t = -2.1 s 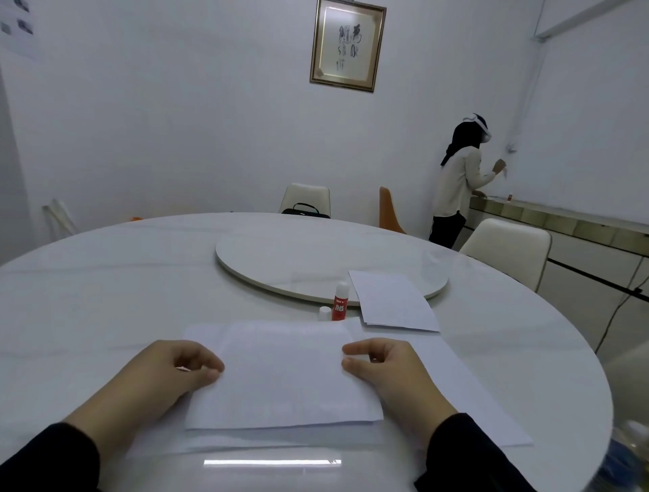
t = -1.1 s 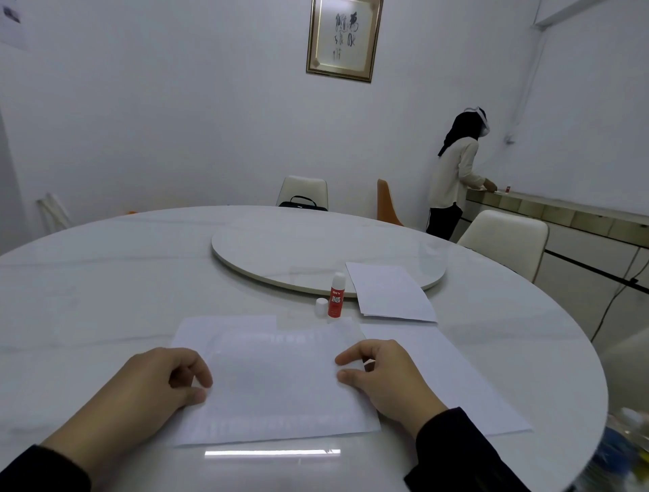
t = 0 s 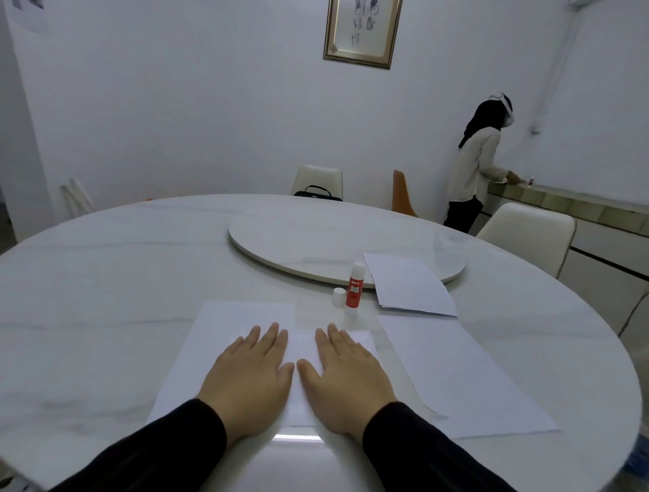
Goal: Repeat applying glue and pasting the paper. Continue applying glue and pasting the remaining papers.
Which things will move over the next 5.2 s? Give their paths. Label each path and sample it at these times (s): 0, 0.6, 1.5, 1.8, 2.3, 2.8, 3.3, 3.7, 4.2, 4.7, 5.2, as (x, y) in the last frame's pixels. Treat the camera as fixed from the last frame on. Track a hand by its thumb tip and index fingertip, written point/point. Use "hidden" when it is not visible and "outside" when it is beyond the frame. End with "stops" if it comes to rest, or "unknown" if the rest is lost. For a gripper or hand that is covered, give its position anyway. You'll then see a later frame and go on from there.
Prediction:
white paper sheet: (294, 373) (294, 373) (302, 374) (308, 371) (350, 330) (412, 267) (401, 275) (405, 280) stops
white paper sheet: (213, 340) (213, 340) (213, 340) (213, 340) (213, 340) (213, 340) (234, 342) (259, 353) (263, 356) stops
red glue stick: (355, 289) (355, 289) (355, 289) (355, 289) (355, 289) (355, 289) (355, 289) (354, 289) (356, 279) (332, 299) (362, 357)
left hand: (289, 351)/(286, 316) (276, 352)/(271, 316) (277, 351)/(259, 314) (276, 351)/(258, 314) (248, 334)/(249, 308) (261, 340)/(255, 311) (272, 341)/(262, 309) (277, 353)/(304, 326) (317, 328)/(316, 306) (313, 339)/(314, 311) (310, 347)/(314, 312)
right hand: (302, 356)/(318, 321) (337, 358)/(350, 326) (339, 355)/(366, 311) (350, 345)/(379, 307) (415, 287)/(421, 307) (437, 291)/(437, 287) (411, 295)/(423, 294) (346, 289)/(353, 292) (346, 278)/(353, 272) (328, 295)/(329, 298) (359, 341)/(357, 346)

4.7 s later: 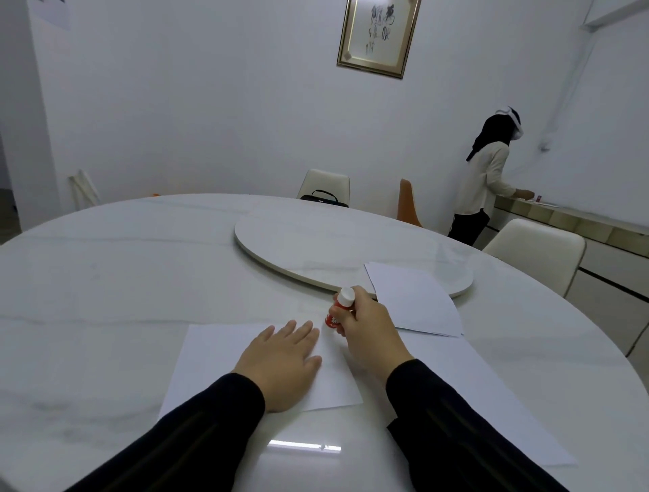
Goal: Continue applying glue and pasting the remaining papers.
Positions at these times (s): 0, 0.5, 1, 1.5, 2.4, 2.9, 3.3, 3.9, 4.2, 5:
white paper sheet: (259, 367) (259, 367) (258, 385) (290, 385) (290, 385) (285, 400) (281, 398) (281, 398) (304, 399) (299, 400)
red glue stick: (340, 309) (372, 374) (413, 326) (347, 311) (382, 431) (425, 336) (385, 359) (406, 452) (474, 360) (371, 335)
left hand: (318, 350)/(319, 320) (314, 358)/(320, 321) (306, 364)/(325, 338) (316, 351)/(315, 321) (319, 350)/(327, 319) (349, 399)/(352, 348) (346, 394)/(358, 353) (347, 393)/(356, 353) (341, 371)/(338, 349) (335, 365)/(347, 338)
right hand: (335, 305)/(337, 308) (368, 357)/(365, 361) (417, 312)/(409, 316) (343, 309)/(342, 309) (376, 423)/(372, 407) (411, 332)/(414, 330) (377, 359)/(377, 357) (398, 447)/(388, 428) (498, 373)/(455, 334) (367, 334)/(367, 335)

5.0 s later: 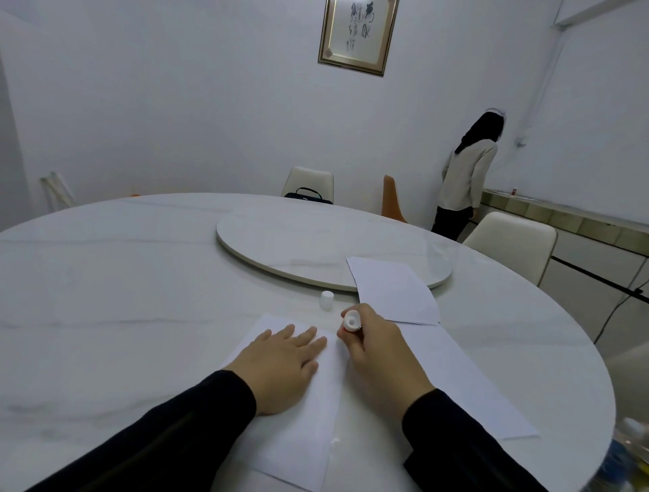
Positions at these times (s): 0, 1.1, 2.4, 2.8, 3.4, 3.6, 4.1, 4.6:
white paper sheet: (282, 391) (264, 364) (293, 390) (293, 390) (293, 390) (293, 390) hidden hidden
white paper sheet with torn corner: (456, 375) (456, 375) (471, 341) (317, 317) (290, 339) (291, 351) (291, 357) (291, 358)
red glue stick: (349, 325) (395, 287) (352, 284) stops
left hand: (316, 355)/(328, 329) (319, 346)/(319, 336) (307, 333)/(327, 336) (279, 303)/(287, 308) (231, 316)/(231, 324) (222, 328)/(227, 318) (222, 341)/(229, 326) (224, 343)/(228, 317)
right hand: (345, 325)/(346, 325) (395, 283)/(394, 283) (489, 370)/(489, 373) (381, 334)/(350, 287) (354, 350)/(352, 351) (351, 357)/(353, 357) stops

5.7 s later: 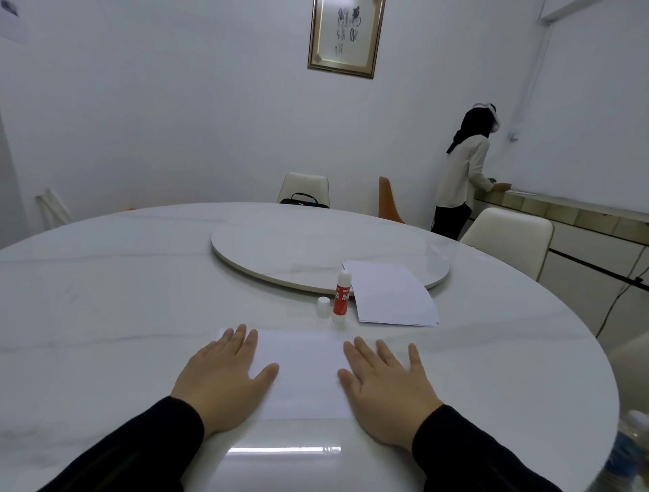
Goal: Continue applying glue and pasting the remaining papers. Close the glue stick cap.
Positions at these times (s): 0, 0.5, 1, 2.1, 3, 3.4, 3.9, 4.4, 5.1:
white paper sheet: (391, 293) (389, 293) (432, 288) (302, 334) (316, 365) (317, 378) (316, 382) (317, 377) (317, 377)
stack of white papers: (391, 295) (389, 295) (432, 290) (302, 336) (316, 367) (317, 380) (316, 384) (317, 378) (317, 378)
red glue stick: (342, 296) (342, 296) (342, 296) (342, 296) (342, 296) (342, 296) (342, 296) (342, 296) (320, 285)
left hand: (274, 356)/(254, 319) (282, 352)/(260, 312) (291, 340)/(281, 316) (244, 334)/(257, 318) (251, 356)/(251, 344) (249, 365)/(249, 356) (250, 368)/(258, 364) (255, 360)/(263, 364) (327, 279)/(331, 279)
right hand: (345, 371)/(347, 337) (421, 289)/(440, 309) (470, 283)/(474, 284) (367, 341)/(371, 291) (381, 363)/(379, 355) (379, 379)/(379, 365) (378, 382)/(376, 371) (360, 308)/(377, 293) (317, 295)/(307, 306)

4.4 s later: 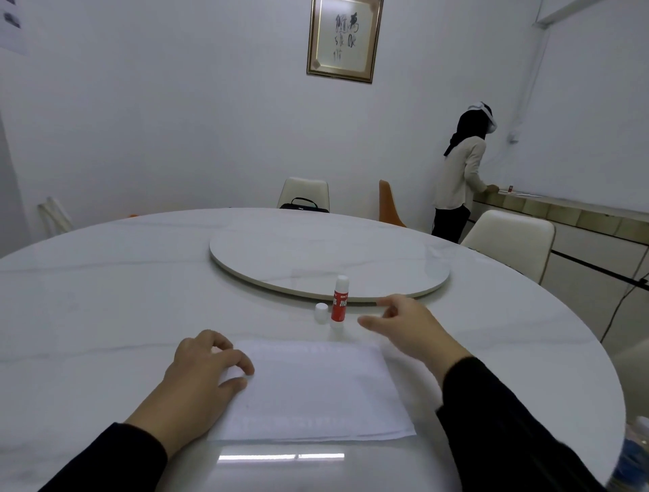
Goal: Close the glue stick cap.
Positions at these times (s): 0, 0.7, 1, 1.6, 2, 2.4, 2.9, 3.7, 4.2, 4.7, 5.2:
red glue stick: (340, 301) (313, 292) (303, 288) (293, 287) (295, 287) (301, 296) (295, 314) (311, 319) (313, 318) (308, 317) (297, 309)
white glue stick cap: (321, 310) (321, 310) (321, 310) (321, 310) (321, 310) (326, 312) (331, 313) (322, 287) (325, 288) (321, 288) (311, 281)
left hand: (250, 369)/(258, 373) (322, 286)/(327, 286) (310, 282)/(321, 289) (297, 277)/(307, 280) (301, 280)/(311, 282) (305, 285)/(316, 288) (295, 303)/(312, 304) (313, 311)/(329, 311) (317, 311)/(334, 313) (312, 310)/(329, 311) (301, 302)/(319, 303)
right hand: (357, 315)/(375, 298) (313, 302)/(303, 314) (302, 325)/(305, 321) (306, 311)/(302, 308) (296, 322)/(305, 316) (292, 336)/(317, 312) (325, 322)/(319, 304) (315, 279)/(316, 284) (320, 281)/(320, 273) (314, 289)/(316, 281) (300, 288)/(308, 280)

